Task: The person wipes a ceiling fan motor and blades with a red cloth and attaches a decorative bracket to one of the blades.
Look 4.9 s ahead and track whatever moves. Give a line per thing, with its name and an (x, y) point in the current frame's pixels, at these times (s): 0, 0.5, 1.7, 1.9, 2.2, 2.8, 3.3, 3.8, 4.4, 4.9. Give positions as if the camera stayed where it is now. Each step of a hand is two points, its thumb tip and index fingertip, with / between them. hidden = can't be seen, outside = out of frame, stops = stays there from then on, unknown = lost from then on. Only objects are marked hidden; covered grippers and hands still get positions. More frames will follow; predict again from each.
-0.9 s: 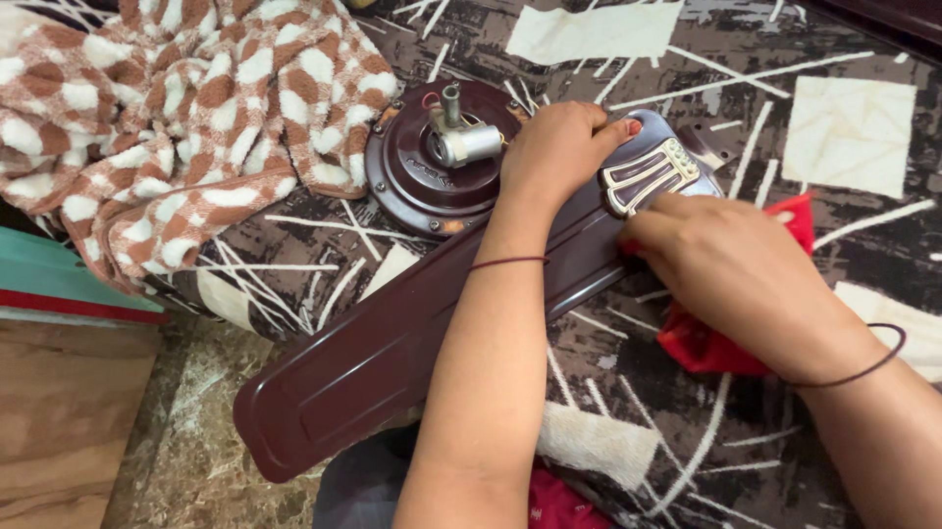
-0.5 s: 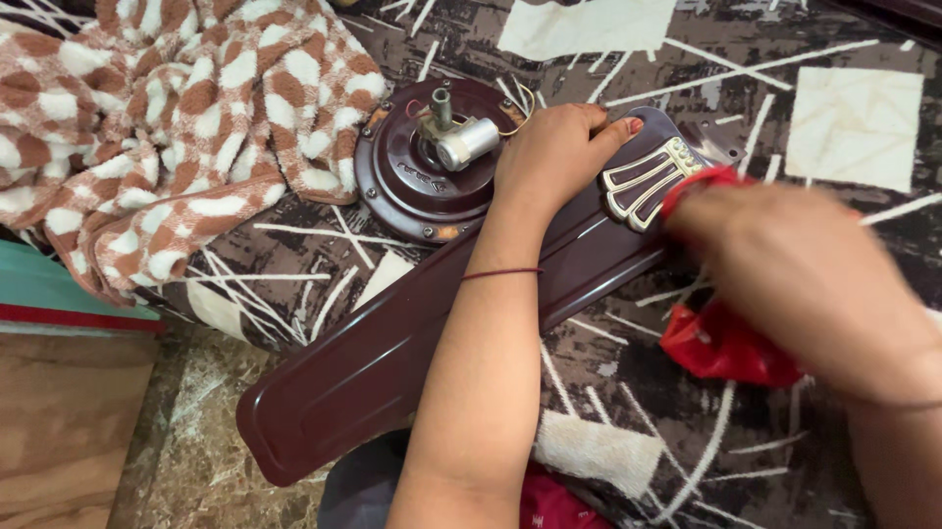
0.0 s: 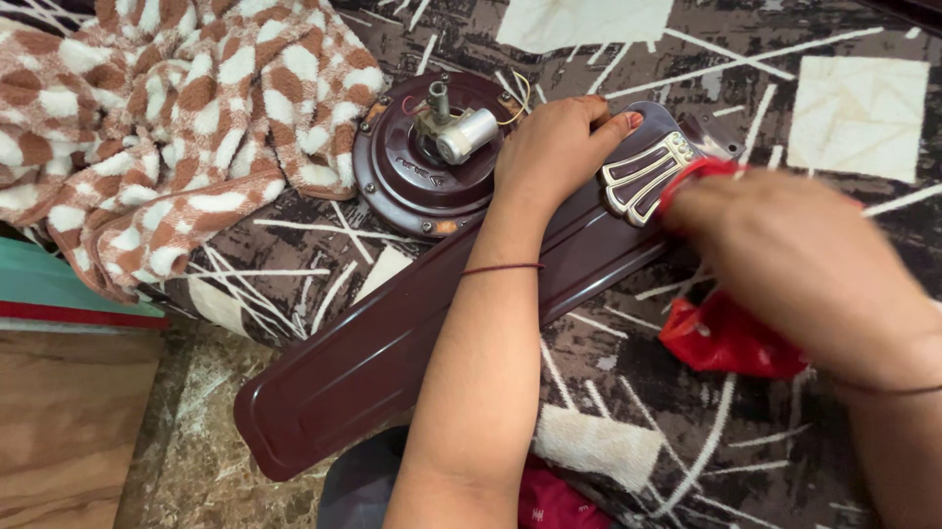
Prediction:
red cloth: (729, 331) (713, 338) (719, 331) (717, 334) (703, 337) (727, 335) (748, 313) (736, 287) (723, 312) (745, 294)
left hand: (641, 118)/(605, 137) (638, 121)/(607, 132) (640, 120)/(614, 122) (639, 121)/(611, 122) (638, 123)/(612, 121) (640, 122)/(614, 120) (641, 122)/(615, 124) (648, 125)/(624, 134) (664, 100)/(635, 160) (640, 82)/(639, 133)
right hand: (715, 226)/(681, 211) (688, 265)/(667, 249) (678, 220)/(679, 208) (665, 245)/(657, 230) (646, 269)/(639, 249) (687, 242)/(689, 231) (716, 206)/(721, 196) (690, 179)/(689, 155) (658, 201)/(651, 176) (716, 173)/(696, 162)

